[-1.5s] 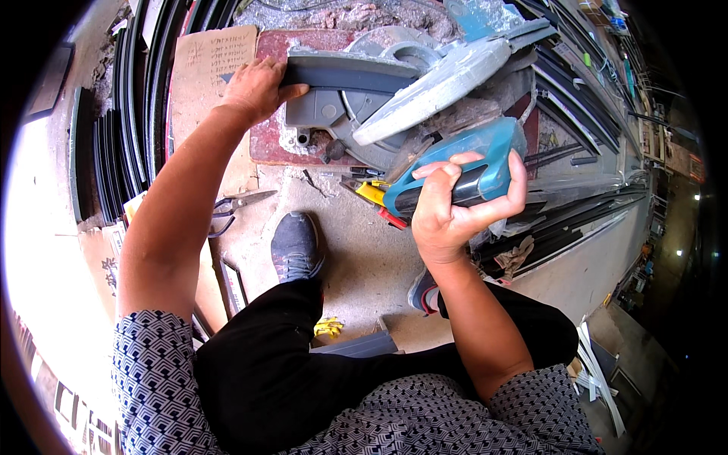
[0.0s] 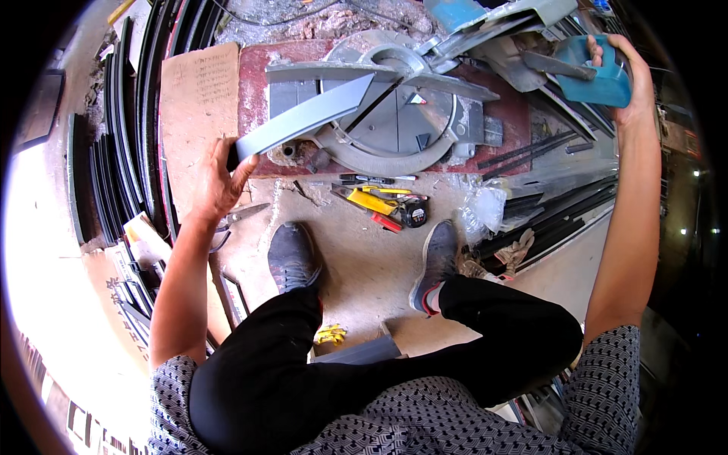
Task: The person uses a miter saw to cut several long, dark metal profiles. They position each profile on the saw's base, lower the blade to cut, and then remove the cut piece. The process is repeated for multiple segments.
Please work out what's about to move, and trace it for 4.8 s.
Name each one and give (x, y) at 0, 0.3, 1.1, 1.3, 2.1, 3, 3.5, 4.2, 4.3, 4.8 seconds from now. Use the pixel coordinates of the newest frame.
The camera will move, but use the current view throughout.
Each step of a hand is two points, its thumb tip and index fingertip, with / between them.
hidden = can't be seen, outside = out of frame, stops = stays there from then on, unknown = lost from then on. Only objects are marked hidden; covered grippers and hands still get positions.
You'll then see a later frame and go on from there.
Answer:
dark gray metal profile: (301, 118) (297, 125) (304, 129) (306, 130) (315, 133) (308, 99) (310, 91) stops
miter saw head with teal handle: (529, 51) (530, 48) (533, 46) (533, 46) (531, 46) (533, 50) (534, 51) (530, 55) (529, 56) (517, 75)
left hand: (257, 158)/(238, 142) (252, 168)/(234, 151) (255, 169)/(234, 146) (256, 169)/(233, 145) (263, 169)/(241, 146) (280, 118)/(254, 106) (281, 103)/(259, 89) stops
right hand: (607, 36)/(596, 35) (605, 33)/(596, 33) (606, 32)/(596, 34) (607, 32)/(596, 34) (607, 33)/(595, 32) (610, 28)/(604, 32) (611, 29)/(595, 23) (609, 41)/(596, 39) (609, 46)/(596, 44) (593, 73)/(597, 62)

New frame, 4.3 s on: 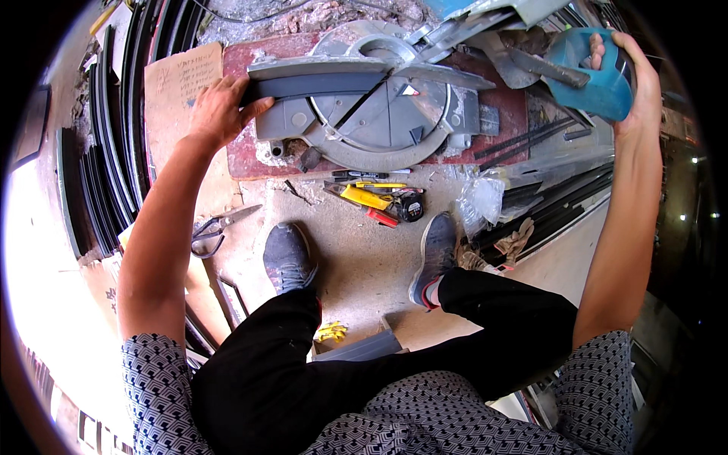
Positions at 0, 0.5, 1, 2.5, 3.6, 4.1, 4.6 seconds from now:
miter saw head with teal handle: (527, 43) (516, 64) (465, 81) (423, 101) stops
right hand: (611, 35)/(598, 32) (598, 65)/(601, 53) (543, 117)/(584, 92) (468, 156)/(539, 119) stops

